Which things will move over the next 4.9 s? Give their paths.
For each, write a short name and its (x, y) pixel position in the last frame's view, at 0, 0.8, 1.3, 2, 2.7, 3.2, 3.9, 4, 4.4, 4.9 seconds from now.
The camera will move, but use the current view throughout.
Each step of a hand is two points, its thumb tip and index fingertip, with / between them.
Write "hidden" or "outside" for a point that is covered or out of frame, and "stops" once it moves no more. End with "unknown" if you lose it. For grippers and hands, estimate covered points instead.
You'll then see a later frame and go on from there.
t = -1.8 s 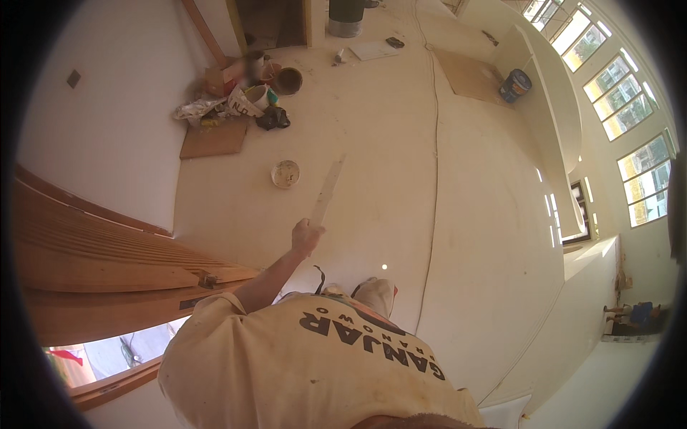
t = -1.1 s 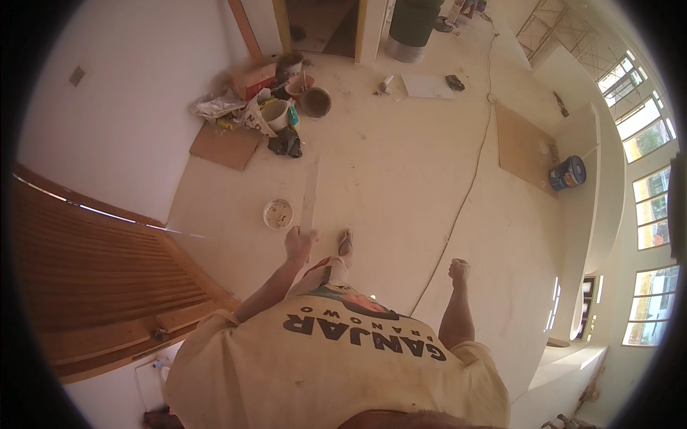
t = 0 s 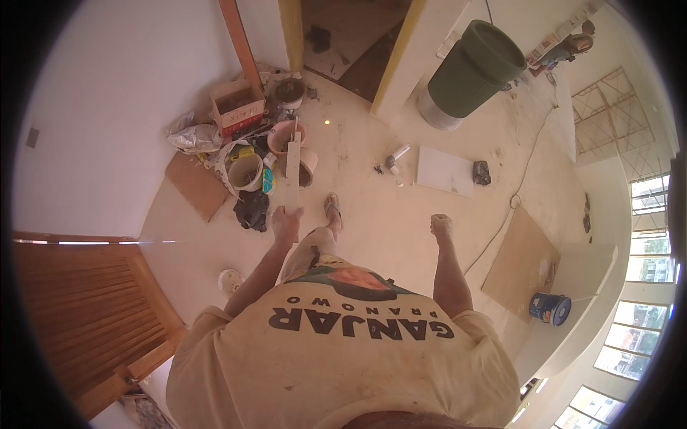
narrow notched white tile strip: (293, 174) (312, 72) (329, 33) (352, 47) (319, 75) (318, 77) (320, 78) stops
left hand: (303, 210)/(293, 211) (318, 88)/(307, 92) (337, 43)/(327, 50) (330, 40)/(325, 45) (314, 76)/(309, 77) (316, 77)/(310, 73) stops
right hand: (431, 220)/(431, 225) (396, 122)/(397, 127) (345, 45)/(348, 49) (346, 44)/(349, 44) (326, 81)/(326, 77) (325, 83)/(325, 79) (325, 83)/(325, 77) (325, 82)/(325, 77) (334, 75)/(334, 75) (342, 90)/(344, 92)

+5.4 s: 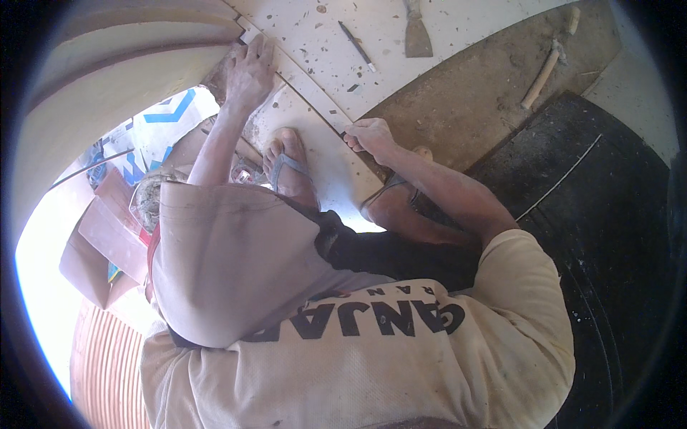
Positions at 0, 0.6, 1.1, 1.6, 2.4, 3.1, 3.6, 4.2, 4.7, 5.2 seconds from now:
left hand: (273, 65)/(268, 41) (289, 68)/(270, 40) (294, 70)/(272, 38) (290, 69)/(270, 35) (290, 78)/(270, 48) (295, 79)/(269, 47) (298, 99)/(280, 71) (287, 100)/(269, 74) (282, 83)/(262, 62) (281, 83)/(259, 62)

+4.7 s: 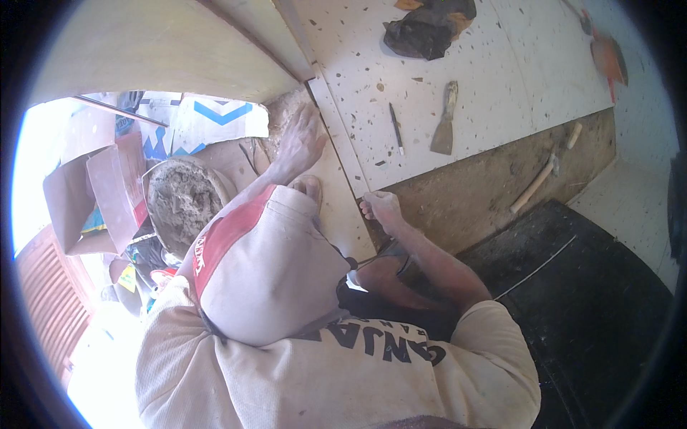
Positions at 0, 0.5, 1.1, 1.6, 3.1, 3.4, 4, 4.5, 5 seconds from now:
right hand: (365, 195)/(363, 201) (366, 195)/(364, 201) (366, 195)/(364, 201) (366, 195)/(364, 200) (362, 195)/(360, 203) (362, 195)/(359, 205) (363, 195)/(360, 205) (471, 141)/(475, 137) (526, 194)/(531, 202)

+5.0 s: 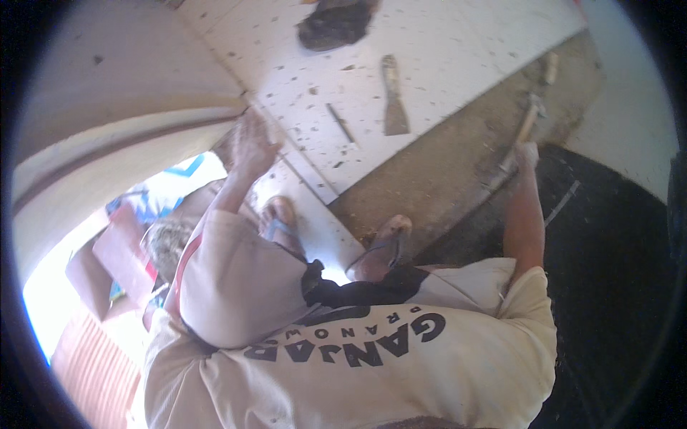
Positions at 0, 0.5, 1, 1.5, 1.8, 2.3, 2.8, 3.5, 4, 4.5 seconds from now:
narrow notched white tile strip: (295, 158) (295, 158) (295, 155) (294, 161) (290, 160) (288, 161) (297, 161) (295, 197) stops
metal putty knife: (393, 97) (393, 97) (369, 138) (341, 176) (349, 173) (338, 182) (324, 125) (276, 105) (275, 111) (272, 111)
left hand: (278, 143)/(257, 116) (275, 131)/(247, 113) (281, 125)/(255, 114) (278, 125)/(253, 118) (276, 124)/(250, 117) (285, 130)/(264, 123) (291, 151)/(291, 149) (284, 185)/(290, 179) stops
right hand: (514, 139)/(523, 146) (410, 80)/(401, 65) (374, 149)/(382, 138) (337, 195)/(339, 196) (332, 195)/(337, 192) (335, 209)/(339, 204) (331, 143)/(338, 128) (279, 111)/(284, 99) (285, 120)/(290, 105) (280, 117)/(282, 106)

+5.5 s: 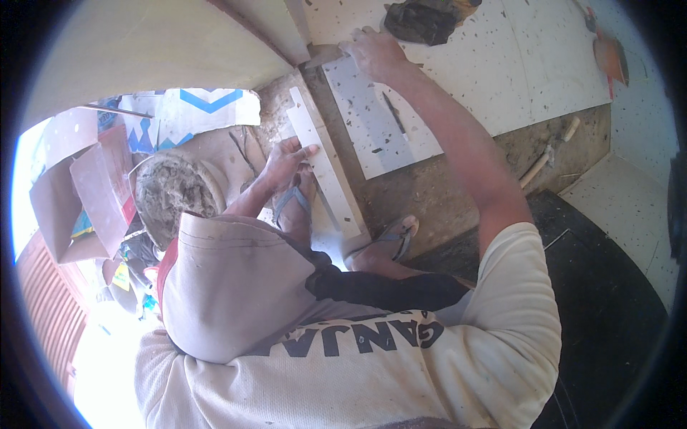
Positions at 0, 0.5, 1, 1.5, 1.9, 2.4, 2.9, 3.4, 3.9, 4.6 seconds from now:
narrow notched white tile strip: (323, 162) (323, 163) (314, 156) (314, 152) (316, 149) stops
metal putty knife: (338, 51) (335, 49) (356, 110) (372, 151) (369, 147) (360, 123) (357, 151) (386, 201) (355, 123) (360, 110)
left hand: (315, 147)/(320, 145) (313, 146)/(317, 144) (305, 141)/(310, 139) (305, 133)/(309, 130) (303, 132)/(307, 130) (307, 132)/(310, 130) stops
right hand: (351, 53)/(349, 50) (356, 47)/(351, 45) (377, 115)/(374, 113) (394, 159)/(384, 154) (393, 152)/(382, 145) (372, 130)/(367, 121) (375, 165)/(375, 161) (400, 206)/(397, 202) (375, 132)/(364, 117) (366, 111)/(365, 102)

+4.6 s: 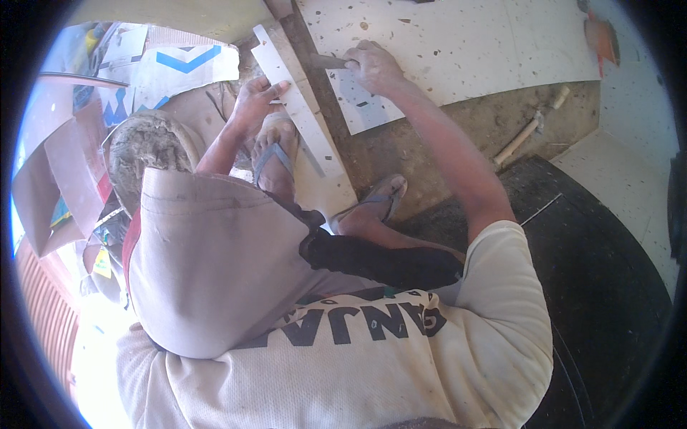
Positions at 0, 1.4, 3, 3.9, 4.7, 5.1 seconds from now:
narrow notched white tile strip: (295, 101) (318, 93) (318, 77) (318, 83) (308, 81) (308, 81)
metal putty knife: (343, 63) (411, 152) stops
wooden-handled hammer: (518, 140) (518, 140) (518, 140) (518, 140) (518, 132) (509, 128)
left hand: (285, 81)/(289, 81) (309, 71)/(311, 70) (300, 52)/(290, 55) (307, 67)/(312, 35) (298, 80)/(303, 42) (300, 80)/(301, 38)
right hand: (349, 65)/(349, 58) (357, 157)/(354, 150) (349, 132)/(346, 134) (343, 132)/(348, 138) (501, 137)/(507, 141) (490, 132)/(490, 139)

